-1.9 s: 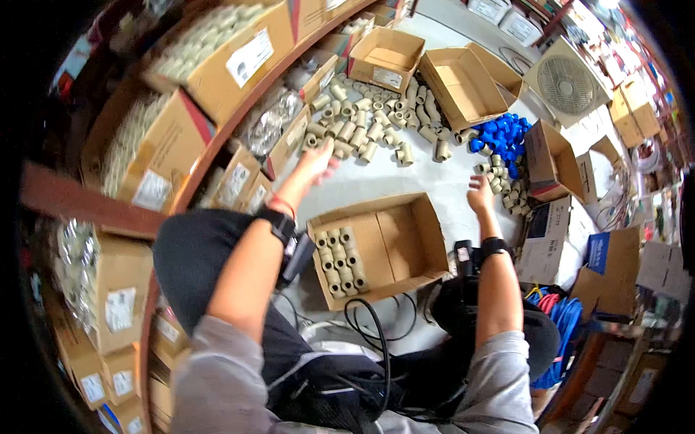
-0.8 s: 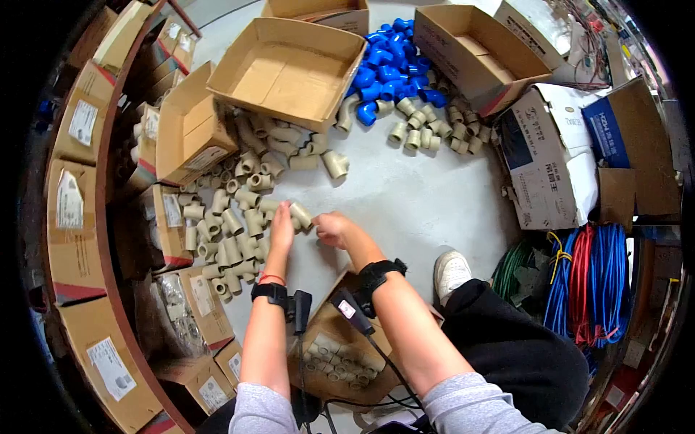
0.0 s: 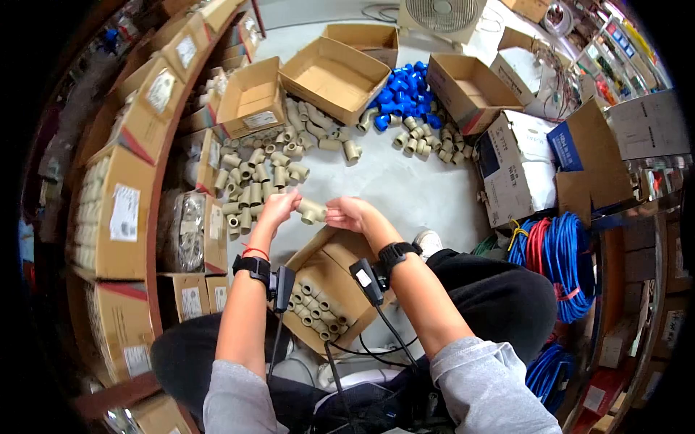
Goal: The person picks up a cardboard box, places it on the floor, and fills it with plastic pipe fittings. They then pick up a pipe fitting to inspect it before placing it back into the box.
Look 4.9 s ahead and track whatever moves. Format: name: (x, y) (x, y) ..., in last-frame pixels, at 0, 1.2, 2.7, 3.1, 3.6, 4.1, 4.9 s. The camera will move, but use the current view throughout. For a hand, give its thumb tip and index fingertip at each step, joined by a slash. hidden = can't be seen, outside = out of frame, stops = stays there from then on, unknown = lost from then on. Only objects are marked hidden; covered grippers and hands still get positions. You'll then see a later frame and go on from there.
beige plastic tee pipe fitting: (311, 210) (330, 271) (345, 289) (344, 287) (343, 292) (343, 289) (337, 286)
left hand: (297, 189)/(301, 200) (313, 275)/(311, 277) (335, 293)/(330, 292) (334, 289)/(331, 288) (341, 306)/(329, 310) (337, 302)/(328, 306) (333, 298)/(327, 299)
right hand: (328, 204)/(325, 208) (342, 276)/(344, 263) (348, 286)/(352, 287) stops

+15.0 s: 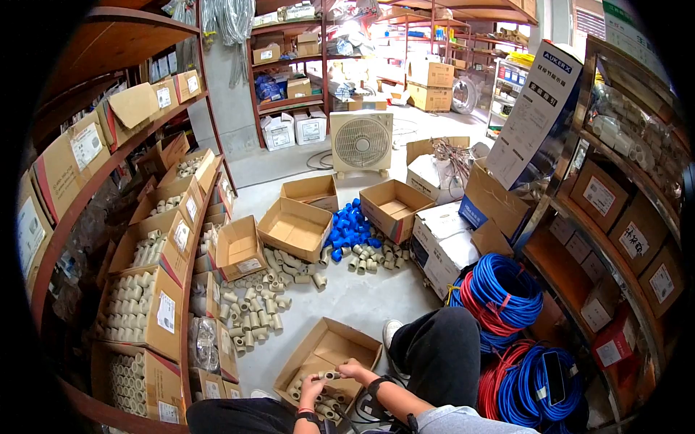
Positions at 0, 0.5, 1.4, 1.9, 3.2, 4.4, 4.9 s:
beige plastic tee pipe fitting: (330, 375) (330, 376) (329, 376) (328, 376) (329, 376) (345, 386) (344, 388)
left hand: (326, 378)/(322, 378) (326, 378)/(322, 378) (324, 378)/(321, 378) (324, 378)/(321, 378) (325, 379)/(319, 378) (305, 383)/(305, 382) (303, 383)/(304, 382)
right hand: (336, 369)/(339, 372) (336, 370)/(339, 373) (335, 372)/(337, 375) (334, 372)/(338, 375) (334, 374)/(339, 375) (345, 388)/(346, 378) (344, 391)/(345, 383)

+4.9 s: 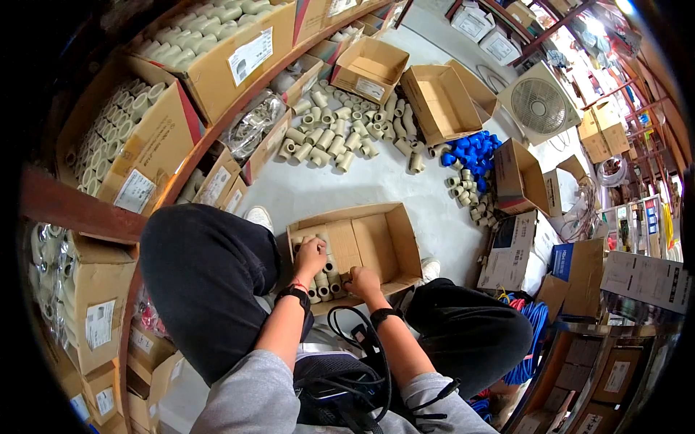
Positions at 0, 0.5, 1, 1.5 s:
left hand: (322, 248)/(323, 246) (323, 244)/(325, 242) (336, 207)/(340, 204) (332, 151)/(340, 157)
right hand: (347, 285)/(354, 278) (349, 273)/(352, 269) (379, 220)/(382, 221) (380, 150)/(377, 155)

